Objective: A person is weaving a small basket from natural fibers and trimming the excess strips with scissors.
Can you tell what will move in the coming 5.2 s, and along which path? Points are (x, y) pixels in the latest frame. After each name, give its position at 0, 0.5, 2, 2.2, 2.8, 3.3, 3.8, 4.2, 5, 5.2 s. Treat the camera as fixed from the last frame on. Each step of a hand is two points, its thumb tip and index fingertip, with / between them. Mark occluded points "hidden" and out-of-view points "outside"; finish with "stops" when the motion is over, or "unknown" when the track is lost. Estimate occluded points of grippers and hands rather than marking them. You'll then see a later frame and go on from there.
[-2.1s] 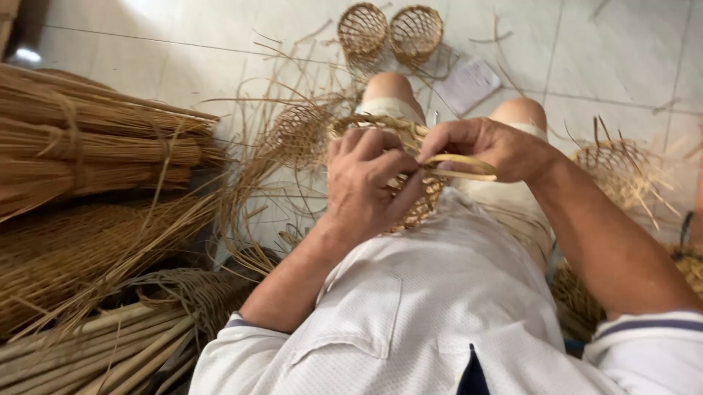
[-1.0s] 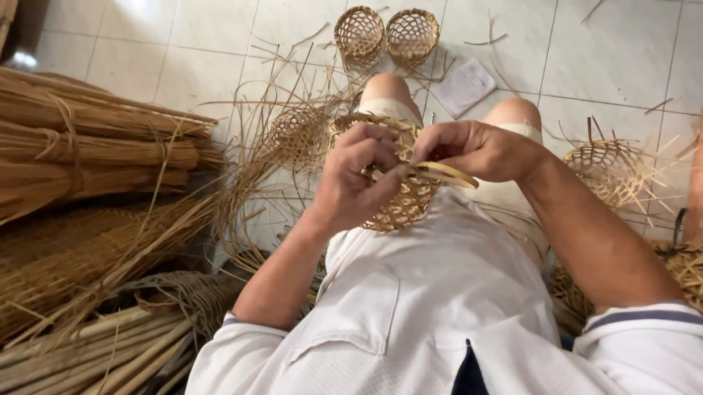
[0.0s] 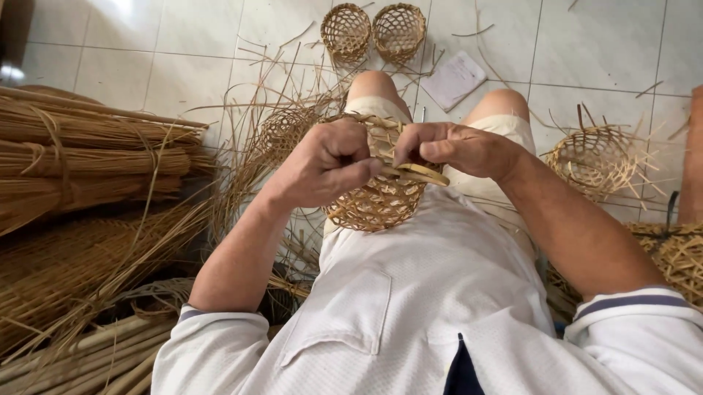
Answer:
small round open-weave basket: (373, 178) (375, 165) (371, 164) (368, 165) (376, 159) (381, 160) (379, 165) (380, 162) (393, 167) (392, 164)
thin pale fiber binding strip: (424, 172) (399, 155) (351, 193) (335, 195) (324, 226) (343, 218) (328, 169) (360, 136) (376, 112) (376, 107)
left hand: (379, 165)/(357, 182) (388, 167)/(382, 187) (241, 178)/(240, 208) (220, 177)/(220, 205) (377, 213)/(382, 193) (402, 197)/(402, 196) (375, 182)/(369, 173) (396, 166)/(398, 141) (414, 166)/(406, 162) (413, 174)/(403, 168)
right hand: (427, 147)/(408, 158) (426, 161)/(415, 167) (403, 188)/(403, 182) (391, 194)/(391, 188) (424, 165)/(402, 160) (405, 160)/(402, 165) (405, 181)/(397, 159) (420, 165)/(406, 132) (373, 74)/(356, 93) (385, 62)/(352, 74)

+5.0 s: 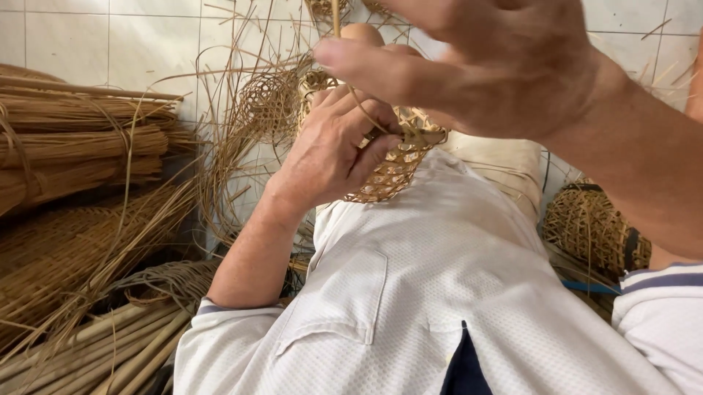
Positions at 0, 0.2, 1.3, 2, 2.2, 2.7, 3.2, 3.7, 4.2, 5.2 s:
thin pale fiber binding strip: (346, 79) (349, 74) (396, 56) (400, 69) (398, 68) (395, 74) (396, 80) (407, 123) (387, 89) (404, 109)
left hand: (397, 138)/(389, 134) (398, 147)/(386, 141) (401, 142)/(394, 115) (398, 147)/(389, 132) (397, 146)/(386, 133) (398, 152)/(384, 138) (398, 156)/(383, 142) (398, 168)/(385, 152) (398, 159)/(386, 141) (403, 163)/(392, 144)
right hand: (340, 32)/(320, 57) (355, 18)/(318, 35) (407, 85)/(403, 67) (405, 99)/(405, 75) (401, 95)/(402, 73) (396, 106)/(399, 86) (392, 110)/(395, 94) (401, 138)/(408, 126) (391, 108)/(401, 121) (404, 126)/(409, 144)

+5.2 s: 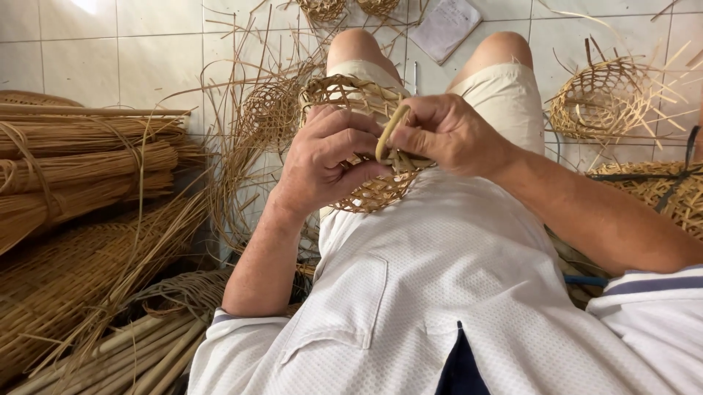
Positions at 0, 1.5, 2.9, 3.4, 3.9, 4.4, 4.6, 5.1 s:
small round open-weave basket: (366, 143) (368, 146) (396, 145) (381, 147) (377, 145) (340, 152) (334, 154) (309, 154)
thin pale fiber binding strip: (393, 121) (377, 105) (426, 203) (415, 191) (400, 168) (384, 190) (383, 207) (415, 220)
left hand: (395, 174)/(383, 155) (396, 165)/(387, 150) (426, 193)/(410, 183) (401, 178)/(386, 118) (405, 184)/(400, 125) (389, 207)/(372, 165) (379, 218)/(381, 169) (378, 224)/(364, 220)
right hand: (393, 137)/(400, 154) (396, 159)/(415, 189) (433, 240)/(458, 257) (412, 211)/(395, 190) (437, 182)/(417, 206) (418, 214)/(399, 220) (413, 236)/(410, 252) (458, 255)/(486, 263)

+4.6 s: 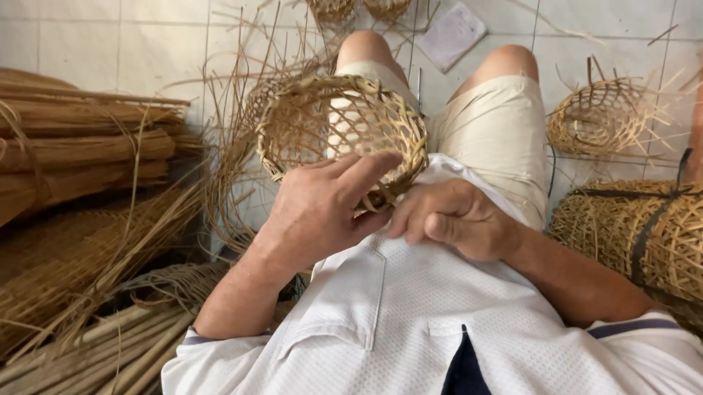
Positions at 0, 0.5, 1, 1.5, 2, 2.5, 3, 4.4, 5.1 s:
small round open-weave basket: (342, 143) (314, 142) (320, 144) (334, 154) (341, 129) (350, 133) (349, 127) (326, 139) (384, 135)
thin pale fiber binding strip: (390, 200) (420, 215) (422, 219) (435, 241) (443, 194) (476, 186) (494, 238) (371, 225) (449, 50)
left hand: (383, 211)/(389, 160) (382, 217)/(368, 213) (389, 224)/(394, 194) (398, 233)/(403, 221) (396, 192)/(392, 164) (391, 184)/(387, 142) (396, 200)/(398, 179) (354, 208)/(338, 183) (378, 151)/(373, 108)
right hand: (419, 231)/(414, 247) (463, 251)/(490, 261) (534, 237)/(519, 270) (489, 310)/(521, 310) (588, 225)/(538, 187) (396, 168)/(388, 141) (444, 148)/(428, 115) (690, 157)/outside unknown

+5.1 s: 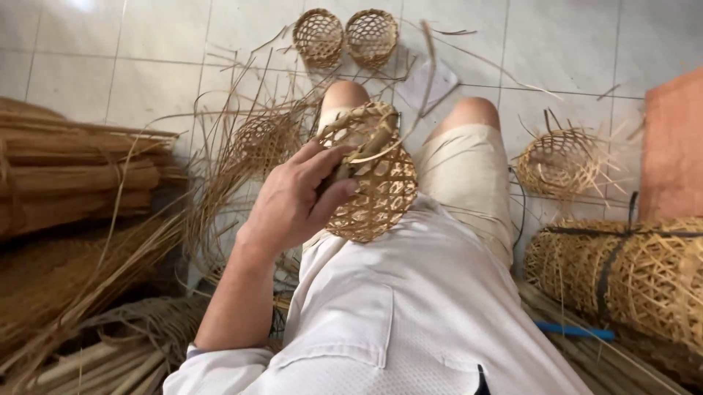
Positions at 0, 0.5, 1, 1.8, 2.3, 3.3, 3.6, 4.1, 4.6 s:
small round open-weave basket: (366, 173) (336, 150) (340, 145) (359, 178) (369, 180) (373, 166) stops
thin pale fiber binding strip: (423, 104) (451, 212) (449, 210) (411, 67) (391, 143) (447, 103) (464, 107) (469, 108) (475, 118)
red-handled scissors: hidden hidden hidden (483, 230) (468, 196) (505, 202) (544, 180) (458, 205) (443, 189)
left hand: (360, 189)/(356, 149) (373, 208)/(372, 177) (374, 199)/(375, 175) (352, 158)/(347, 127) (367, 184)/(365, 126) (419, 201)/(384, 133) (427, 202)/(395, 142) (428, 205)/(402, 160) (433, 209)/(410, 170)

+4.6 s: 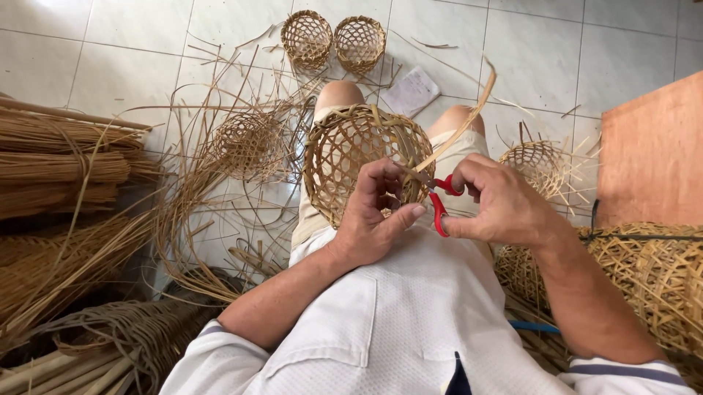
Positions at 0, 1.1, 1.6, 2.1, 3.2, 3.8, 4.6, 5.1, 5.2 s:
small round open-weave basket: (368, 168) (375, 164) (390, 156) (385, 148) (427, 199) (445, 167) (428, 202) (417, 154) (425, 162)
red-handled scissors: (431, 191) (629, 242) hidden hidden hidden hidden hidden hidden hidden
left hand: (423, 208)/(402, 168) (323, 202)/(305, 152) (364, 216)/(376, 183) (413, 217)/(426, 194) (388, 172)/(398, 95) (377, 202)/(356, 130) (369, 205)/(380, 130) (369, 120)/(377, 80) (382, 133)/(387, 84)
right hand: (445, 227)/(456, 196) (619, 271)/(625, 264) unknown

